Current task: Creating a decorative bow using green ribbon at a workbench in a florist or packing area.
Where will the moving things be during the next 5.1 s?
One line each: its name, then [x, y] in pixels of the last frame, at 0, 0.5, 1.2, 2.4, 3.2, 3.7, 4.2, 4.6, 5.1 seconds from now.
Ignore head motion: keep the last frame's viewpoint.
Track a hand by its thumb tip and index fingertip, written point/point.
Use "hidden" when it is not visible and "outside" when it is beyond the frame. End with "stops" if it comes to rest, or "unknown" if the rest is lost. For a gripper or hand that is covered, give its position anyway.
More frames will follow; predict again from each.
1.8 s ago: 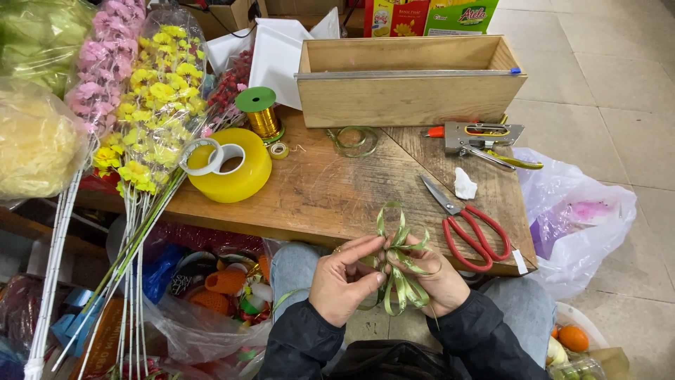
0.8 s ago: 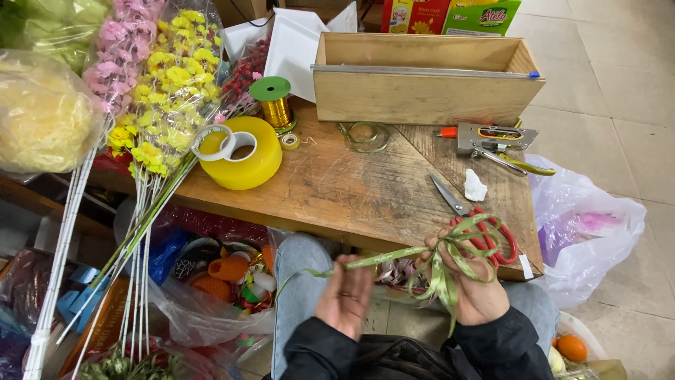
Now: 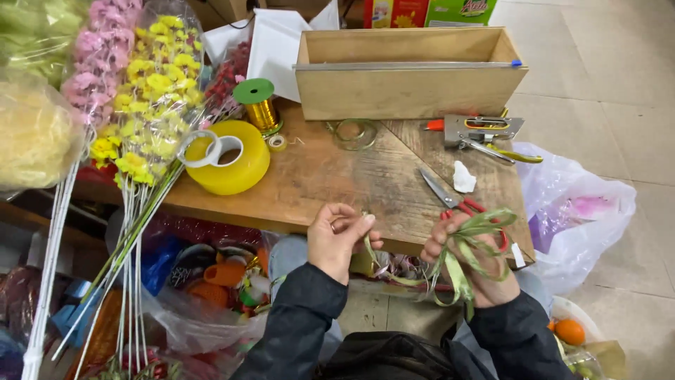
green ribbon bow: [464, 248] [423, 261] [401, 267] [433, 284] [431, 258] [413, 258] stops
left hand: [371, 217]/[356, 210] [379, 254]/[377, 239] [386, 267]/[382, 243] [405, 267]/[418, 256] [380, 261]/[389, 228] [386, 263]/[390, 229] stops
right hand: [448, 242]/[449, 228] [399, 250]/[398, 244] [389, 263]/[379, 248] [452, 264]/[434, 266] [420, 249]/[413, 238] [406, 249]/[395, 230] [407, 249]/[390, 236] [406, 249]/[392, 233] [402, 251]/[398, 238]

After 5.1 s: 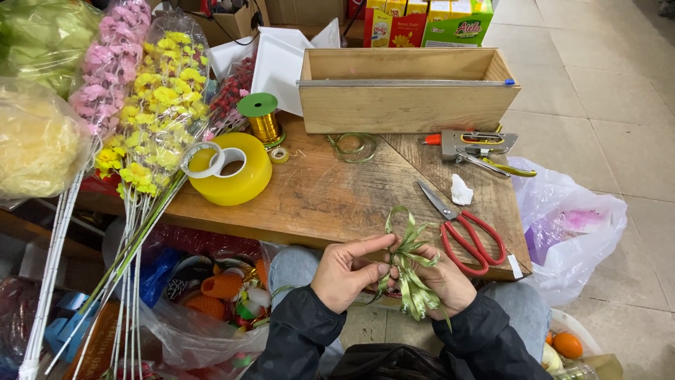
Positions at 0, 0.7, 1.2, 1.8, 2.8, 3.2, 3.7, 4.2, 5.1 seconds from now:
green ribbon bow: [412, 269] [432, 258] [439, 262] [433, 265] [401, 276] [400, 275] [410, 271] [490, 258] [473, 255]
left hand: [387, 269]/[391, 237] [377, 285]/[386, 278] [313, 267]/[320, 259] [366, 227]/[352, 215] [377, 276]/[381, 246] [378, 275]/[379, 245] [367, 270]/[373, 259] [388, 289]/[403, 269] [432, 269]/[415, 243]
right hand: [403, 260]/[398, 247] [424, 246]/[423, 236] [432, 261]/[429, 249] [421, 251]/[419, 249] [395, 271]/[382, 264] [394, 270]/[385, 259] [423, 257]/[412, 249] [508, 246]/[485, 232] [501, 244]/[474, 232]

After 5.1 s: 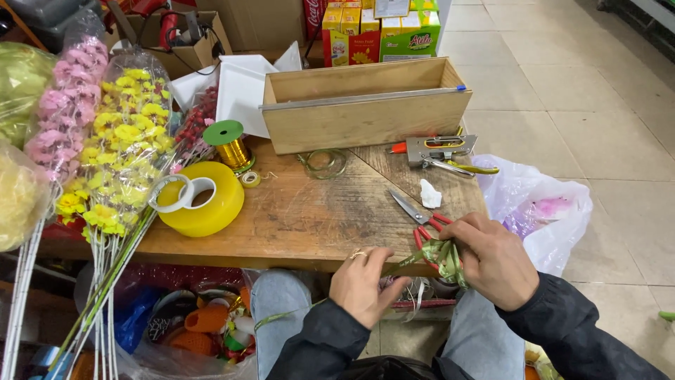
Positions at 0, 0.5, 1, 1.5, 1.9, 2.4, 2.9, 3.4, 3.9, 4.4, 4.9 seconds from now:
green ribbon bow: [444, 259] [456, 252] [443, 262] [420, 278] [400, 283] [396, 286] [392, 286] [398, 260] [409, 273] [402, 287] [406, 291]
left hand: [406, 278]/[390, 254] [381, 291]/[388, 283] [390, 284]/[399, 259] [368, 289]/[372, 249] [363, 295]/[362, 248] [371, 296]/[368, 252] [366, 290]/[375, 251] [367, 308]/[380, 289] [315, 301]/[319, 298] [287, 293]/[289, 291] [322, 270]/[319, 260]
right hand: [469, 245]/[442, 237] [476, 238]/[453, 233] [439, 255]/[434, 246] [412, 256]/[393, 258] [394, 280]/[375, 269] [388, 279]/[373, 276] [392, 277]/[375, 265] [390, 253]/[391, 245] [394, 266]/[393, 258] [389, 280]/[385, 273] [391, 284]/[393, 275]

